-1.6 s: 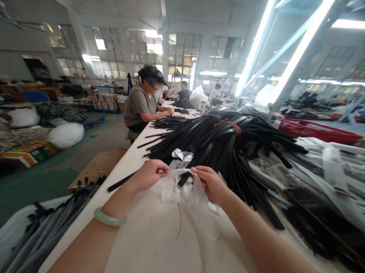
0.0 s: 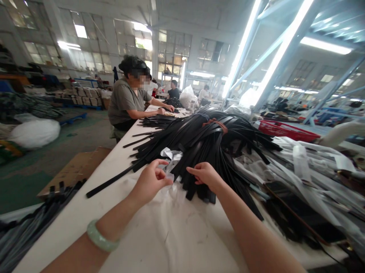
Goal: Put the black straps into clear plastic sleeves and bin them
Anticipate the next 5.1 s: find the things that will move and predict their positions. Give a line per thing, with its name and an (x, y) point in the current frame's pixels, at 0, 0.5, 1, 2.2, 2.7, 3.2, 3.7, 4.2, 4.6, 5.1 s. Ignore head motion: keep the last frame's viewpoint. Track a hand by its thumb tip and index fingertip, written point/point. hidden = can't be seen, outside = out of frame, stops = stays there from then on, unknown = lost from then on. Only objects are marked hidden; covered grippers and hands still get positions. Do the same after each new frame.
clear plastic sleeve: (170, 212) (164, 217) (159, 218) (145, 223) (142, 228) (145, 229) (140, 233) (139, 243) (144, 242) (133, 242)
black strap: hidden hidden hidden (195, 157) (194, 159) (192, 159) (189, 163) (185, 174) (181, 183) (179, 183)
left hand: (174, 180)/(169, 165) (168, 177)/(167, 161) (171, 182)/(173, 164) (175, 197)/(178, 171) (175, 196)/(178, 170) (177, 196)/(178, 173) (179, 191)/(177, 175) (184, 193)/(180, 174) (186, 199)/(181, 175) (182, 192)/(180, 174)
right hand: (185, 168)/(194, 176) (183, 175)/(193, 183) (187, 165)/(196, 174) (177, 177)/(184, 188) (178, 181)/(187, 190) (186, 161)/(186, 169) (180, 167)/(179, 176) (185, 164)/(178, 170) (181, 168)/(178, 173) (190, 159)/(188, 167)

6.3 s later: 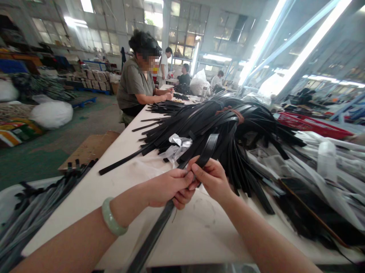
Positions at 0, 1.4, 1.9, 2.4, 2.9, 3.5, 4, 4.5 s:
clear plastic sleeve: (154, 235) (145, 244) (140, 240) (130, 250) hidden hidden hidden hidden
black strap: (180, 190) (155, 225) (145, 232) (130, 250) hidden hidden hidden hidden
left hand: (199, 171)/(190, 188) (195, 168)/(188, 183) (195, 170)/(188, 179) (179, 149)/(185, 177) unknown
right hand: (192, 165)/(189, 169) (187, 160)/(185, 165) (187, 165)/(187, 168) (181, 168)/(183, 175) (179, 190)/(179, 193) (190, 160)/(187, 161) (170, 189)/(164, 172) (186, 186)/(168, 164)

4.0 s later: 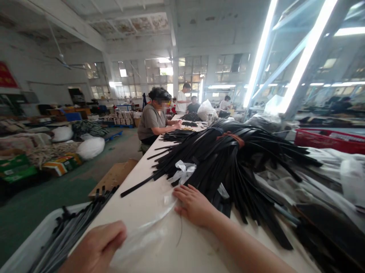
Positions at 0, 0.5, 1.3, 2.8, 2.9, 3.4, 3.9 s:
clear plastic sleeve: hidden (117, 236) (181, 169) (172, 192) (170, 202) (156, 220) (154, 225)
black strap: hidden hidden hidden hidden hidden (207, 203) (224, 171)
right hand: (176, 210)/(172, 194) (182, 202)/(171, 185) (200, 178)/(203, 187) (186, 184)/(193, 199) (196, 176)/(205, 190) (200, 224)/(203, 223) (207, 171)/(210, 173)

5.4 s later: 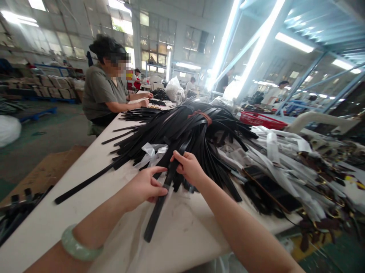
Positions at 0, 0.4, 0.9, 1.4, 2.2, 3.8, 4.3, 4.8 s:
clear plastic sleeve: (145, 239) (143, 248) (139, 242) (138, 246) (139, 248) hidden hidden (150, 196)
black strap: (177, 158) (175, 178) (162, 187) (160, 199) (170, 182) (163, 187) (162, 185) (160, 184)
left hand: (169, 192)/(166, 171) (171, 198)/(168, 174) (167, 180)/(159, 164) (168, 186)/(164, 167) (166, 185)/(164, 169) unknown
right hand: (174, 151)/(173, 161) (177, 150)/(173, 159) (161, 163)/(157, 175) (165, 160)/(159, 171) (183, 146)/(181, 149) (176, 152)/(175, 157) unknown

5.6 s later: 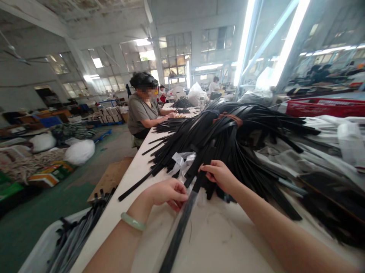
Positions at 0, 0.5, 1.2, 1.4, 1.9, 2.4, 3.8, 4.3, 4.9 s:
clear plastic sleeve: (177, 239) (179, 227) (171, 267) hidden hidden hidden hidden hidden hidden
black strap: (181, 226) (179, 227) (171, 267) hidden hidden hidden hidden hidden hidden
clear plastic sleeve: hidden hidden hidden hidden hidden (192, 186) (182, 185) (191, 186) (176, 215)
left hand: (191, 202)/(186, 204) (192, 178)/(187, 181) (184, 229)/(187, 237) outside outside (187, 178)/(188, 177) (184, 171)/(186, 178) (199, 196)/(194, 206) (192, 176)/(190, 178)
right hand: (201, 167)/(200, 170) (193, 170)/(196, 178) (200, 169)/(202, 176) (191, 188)/(186, 192) (205, 164)/(203, 166) (208, 160)/(207, 163) (193, 182)/(183, 168) (198, 164)/(197, 163) (185, 191)/(189, 162)

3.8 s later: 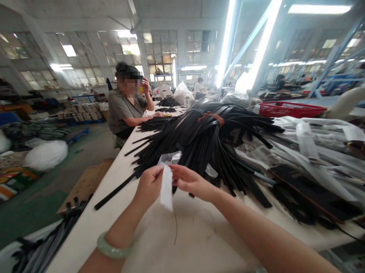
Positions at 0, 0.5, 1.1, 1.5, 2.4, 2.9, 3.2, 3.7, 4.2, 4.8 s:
clear plastic sleeve: (167, 187) (176, 187) (160, 218) (161, 208) (164, 214) (161, 220) (161, 227) (156, 230) (151, 246) (152, 245)
black strap: hidden hidden hidden hidden (205, 145) (201, 144) (201, 143) (202, 149) (198, 156) (188, 168)
left hand: (169, 171)/(171, 178) (184, 196)/(180, 207) (178, 176)/(175, 178) (173, 175)/(164, 170) (178, 180)/(171, 173) (179, 181)/(173, 175) (180, 181)/(178, 180) (186, 190)/(185, 182) (188, 197)/(189, 189) (186, 186)/(184, 185)
right hand: (178, 183)/(168, 168) (183, 163)/(183, 163) (170, 192)/(175, 162) (194, 166)/(203, 172) (192, 155)/(197, 152) (186, 163)/(192, 159) (183, 166)/(189, 161) (190, 159)/(195, 165) (193, 155)/(201, 162) (188, 159)/(189, 165)

